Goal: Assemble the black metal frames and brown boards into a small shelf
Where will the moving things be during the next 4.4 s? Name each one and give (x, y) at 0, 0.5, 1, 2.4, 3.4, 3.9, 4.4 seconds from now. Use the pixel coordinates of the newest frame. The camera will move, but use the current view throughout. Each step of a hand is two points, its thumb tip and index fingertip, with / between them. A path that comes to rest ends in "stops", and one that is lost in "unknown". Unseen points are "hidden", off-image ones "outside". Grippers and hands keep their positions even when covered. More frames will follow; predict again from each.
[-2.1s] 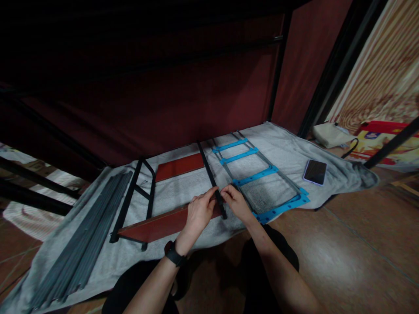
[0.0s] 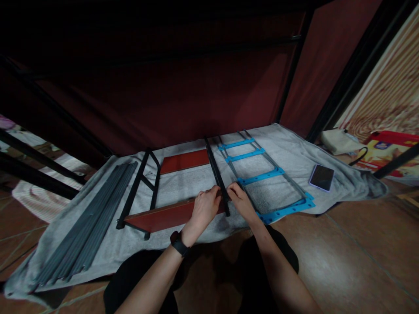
left hand: (218, 197)/(221, 191) (218, 197)/(220, 192) (218, 197)/(220, 193) (108, 222)/(115, 229) (117, 222)/(116, 230) stops

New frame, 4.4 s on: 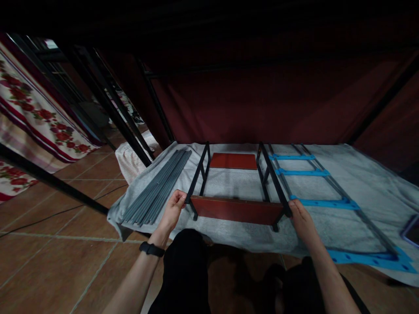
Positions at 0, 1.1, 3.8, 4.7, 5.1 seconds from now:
left hand: (187, 195)/(185, 199) (189, 194)/(186, 197) (191, 220)/(198, 215) (191, 213)/(192, 213) (192, 213)/(195, 212)
right hand: (290, 204)/(289, 210) (290, 202)/(285, 198) (280, 228)/(275, 227) (281, 226)/(275, 223) (280, 225)/(275, 223)

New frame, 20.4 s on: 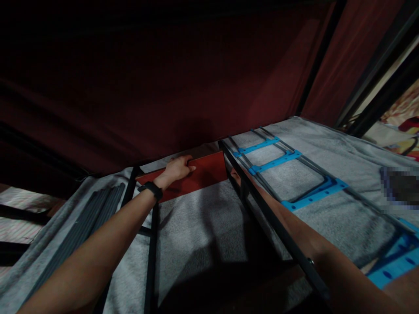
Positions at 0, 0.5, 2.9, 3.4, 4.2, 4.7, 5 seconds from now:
right hand: (234, 177)/(232, 178) (246, 158)/(242, 157) (198, 169)/(198, 168) (194, 168)/(199, 170) (199, 171)/(204, 170) stops

